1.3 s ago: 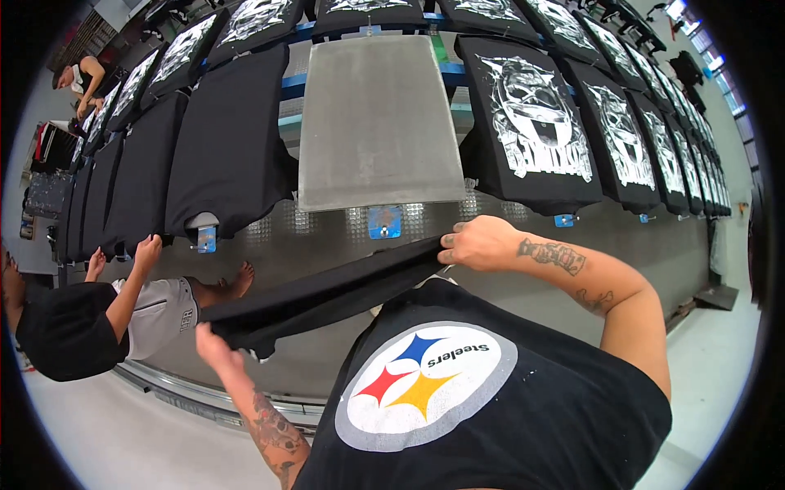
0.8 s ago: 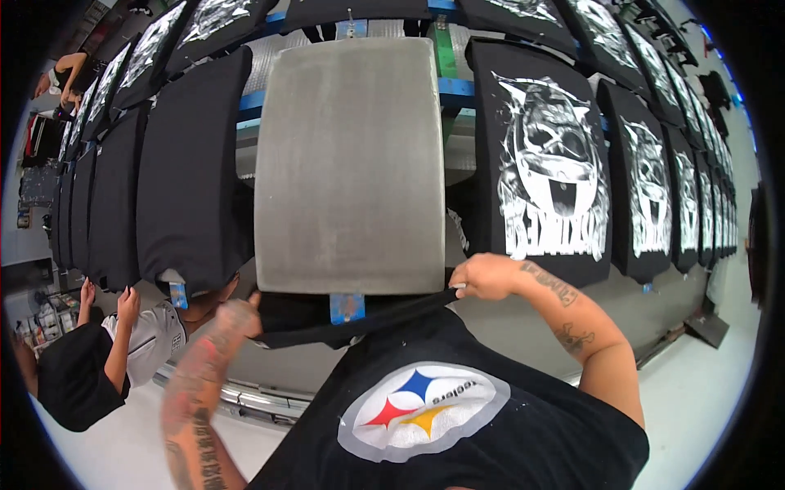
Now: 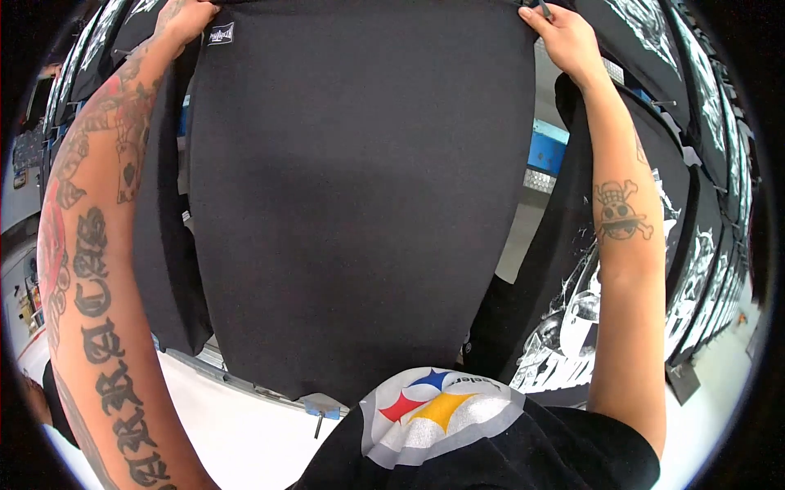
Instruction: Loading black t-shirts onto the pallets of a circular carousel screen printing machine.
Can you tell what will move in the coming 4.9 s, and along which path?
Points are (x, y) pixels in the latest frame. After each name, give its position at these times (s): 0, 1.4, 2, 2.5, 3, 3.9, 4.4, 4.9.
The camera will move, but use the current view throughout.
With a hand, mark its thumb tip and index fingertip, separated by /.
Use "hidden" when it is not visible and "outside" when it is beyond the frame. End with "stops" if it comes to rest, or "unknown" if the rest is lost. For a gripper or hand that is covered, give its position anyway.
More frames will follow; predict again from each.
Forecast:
black t-shirt with white print: (362, 184) (330, 238) stops
black t-shirt with white print: (567, 300) (567, 300) (592, 298) (600, 297) (596, 335) (548, 426) (486, 482) outside
left hand: (214, 10)/(214, 3) (358, 372)/(371, 372) (474, 352)/(468, 331) (493, 368)/(477, 375) (505, 366)/(490, 340) outside outside outside
right hand: (522, 9)/(533, 19) (625, 334)/(624, 333) (608, 368)/(608, 368) (584, 372)/(587, 364) (579, 423)/(586, 416) (495, 347)/(507, 318) (461, 460)/(469, 447) outside

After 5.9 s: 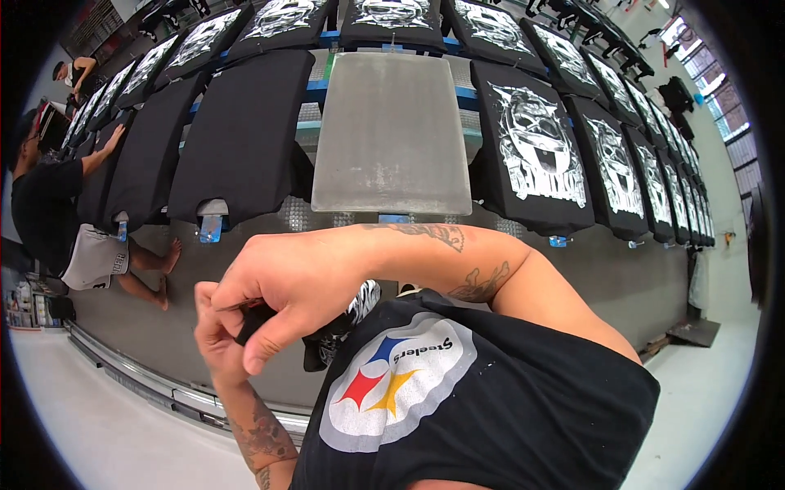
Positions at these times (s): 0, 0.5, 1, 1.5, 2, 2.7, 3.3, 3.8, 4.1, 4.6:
black t-shirt with white print: (334, 328) (307, 301) (319, 279) (328, 308) (393, 264) (392, 137) (392, 131) (391, 133) (394, 119) (393, 133)
left hand: (253, 322)/(237, 308) (257, 301)/(285, 314) (251, 333)/(248, 329) (220, 327)/(222, 322) (309, 270)/(308, 244) (297, 41)/(300, 44) (315, 53)/(312, 51) (311, 56)/(308, 55) (313, 131)/(307, 129) (391, 313)/(393, 319)
right hand: (253, 358)/(253, 334) (265, 261)/(262, 257) (331, 210)/(331, 213) (440, 299)/(438, 284) (484, 246)/(481, 241) (450, 57)/(451, 63) (441, 51)/(448, 57) (436, 66)/(445, 69) (442, 51)/(445, 53) (531, 120)/(531, 124)

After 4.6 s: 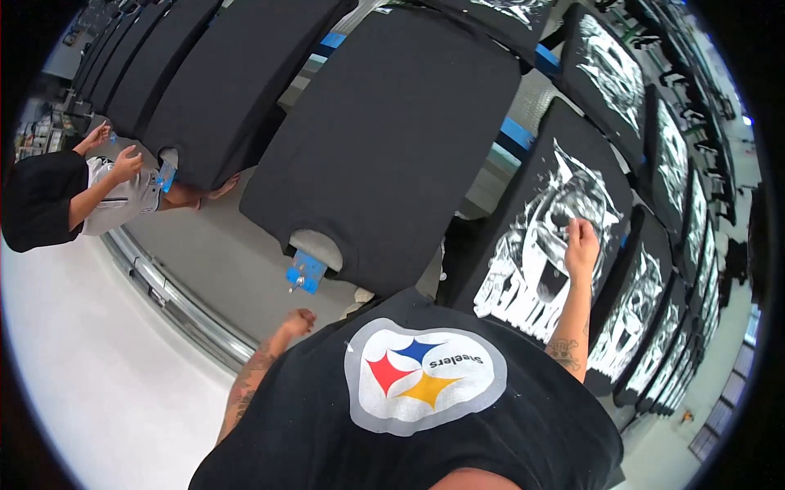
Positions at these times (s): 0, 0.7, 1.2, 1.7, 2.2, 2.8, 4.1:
black t-shirt with white print: (546, 233) (546, 233) (544, 255) (561, 279) (556, 307) (503, 393) (381, 466)
left hand: (309, 313)/(309, 318) (409, 327)/(404, 321) (446, 247)/(455, 260) (523, 352)/(501, 351) (480, 360)/(459, 369) (424, 452)/(429, 444) outside/(327, 484)
right hand: (575, 220)/(572, 223) (562, 348)/(561, 349) (549, 350)/(553, 357) (540, 345)/(548, 349) (535, 386)/(548, 387) (525, 294)/(530, 287) (391, 460)/(386, 442)

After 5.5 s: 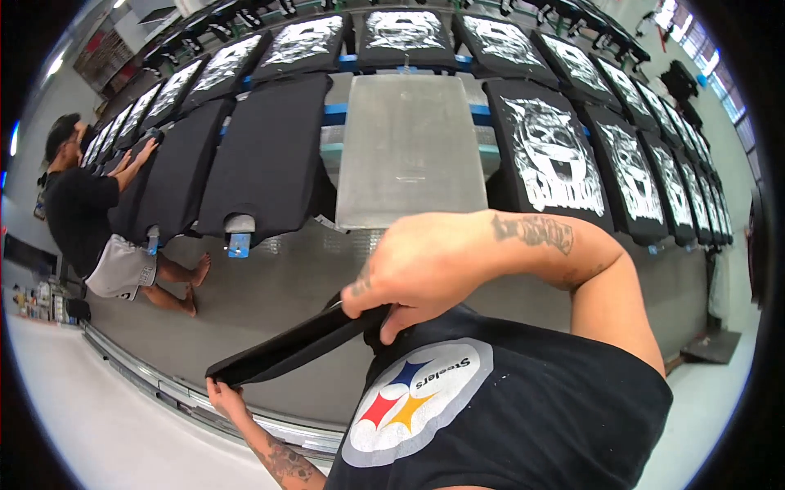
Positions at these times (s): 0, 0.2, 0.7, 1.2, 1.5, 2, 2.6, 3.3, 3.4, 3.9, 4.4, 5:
black t-shirt with white print: (300, 343) (333, 326) (412, 284) (413, 183) (409, 156) (408, 151) (414, 137) (408, 158) (407, 160) (407, 160) (414, 146) (414, 146)
left hand: (222, 380)/(214, 373) (227, 350)/(222, 342) (340, 313)/(319, 273) (326, 116)/(319, 119) (329, 61)/(328, 60) (352, 68)/(348, 66) (410, 132)/(405, 137) (497, 227)/(494, 241) (502, 227)/(494, 241) (498, 233)/(495, 248) (481, 254)/(477, 266) (494, 202)/(496, 208)
right hand: (398, 329)/(381, 300) (447, 302)/(449, 290) (499, 271)/(496, 265) (482, 125)/(486, 128) (462, 74)/(468, 83) (458, 73)/(464, 78) (454, 75)/(461, 75) (453, 73)/(456, 80) (453, 71)/(457, 78) (454, 73)/(461, 70) (601, 180)/(601, 182) (600, 216)/(601, 228)

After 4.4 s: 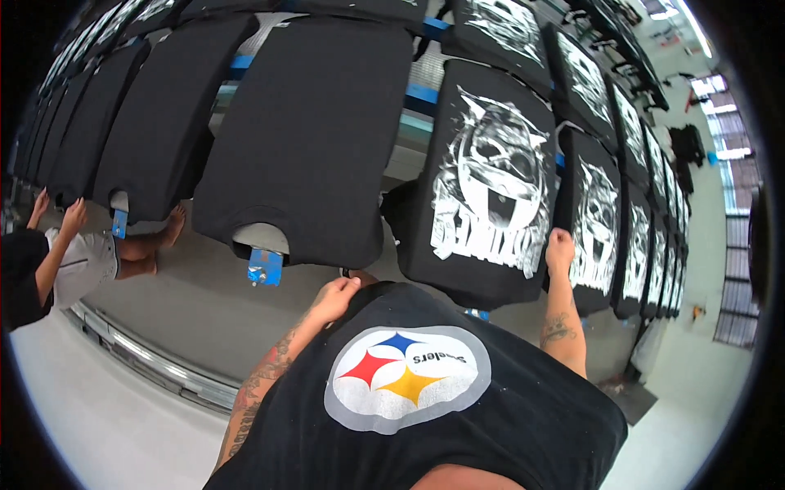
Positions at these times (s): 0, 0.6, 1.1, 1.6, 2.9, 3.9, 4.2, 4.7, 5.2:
black t-shirt with white print: (485, 178) (491, 184) (505, 192) (508, 210) (463, 331) (430, 448) (431, 462) (387, 406) (375, 390)
left hand: (358, 280)/(356, 286) (395, 222)/(399, 225) (410, 228)/(405, 241) (428, 217)/(420, 231) (362, 479)/(359, 467) (368, 465)/(363, 453) outside/(278, 464) (302, 375)/(292, 357) (209, 391)/(206, 389)
right hand: (554, 228)/(553, 229) (534, 267)/(530, 280) (531, 264)/(532, 279) (523, 307)/(534, 310) (389, 222)/(397, 213) outside outside outside (525, 481)/(518, 467)

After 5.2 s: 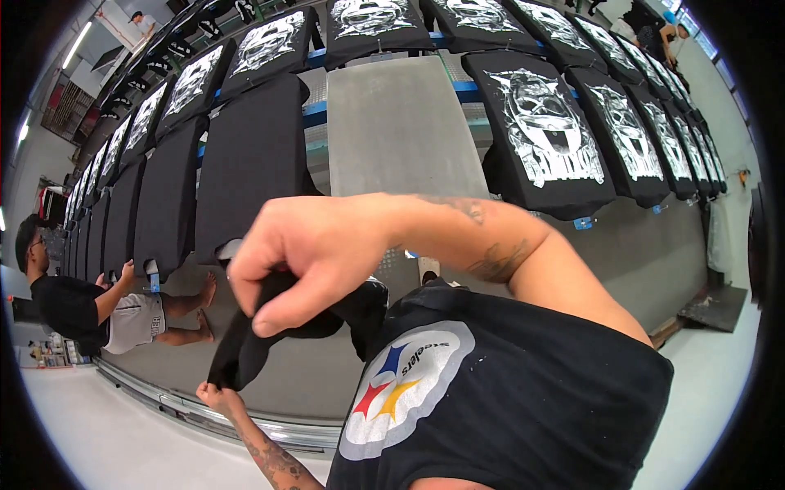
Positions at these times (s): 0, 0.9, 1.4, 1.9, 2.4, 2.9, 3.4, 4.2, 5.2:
black t-shirt with white print: (294, 325) (411, 278) (421, 210) (393, 153) (398, 146) (399, 146) (393, 136) (408, 145) hidden
left hand: (219, 379)/(218, 379) (342, 315)/(314, 287) (296, 203)/(296, 199) (310, 65)/(306, 62) (314, 72)/(312, 71) (403, 145)/(402, 150) (487, 232)/(490, 237) (489, 247)/(485, 252) (491, 189)/(484, 191)
right hand: (282, 334)/(282, 317) (502, 258)/(509, 253) (486, 143)/(488, 148) (433, 48)/(432, 58) (434, 52)/(441, 54) (432, 63)/(442, 64) (432, 55)/(440, 61) (512, 133)/(503, 129) (597, 153)/(589, 149)

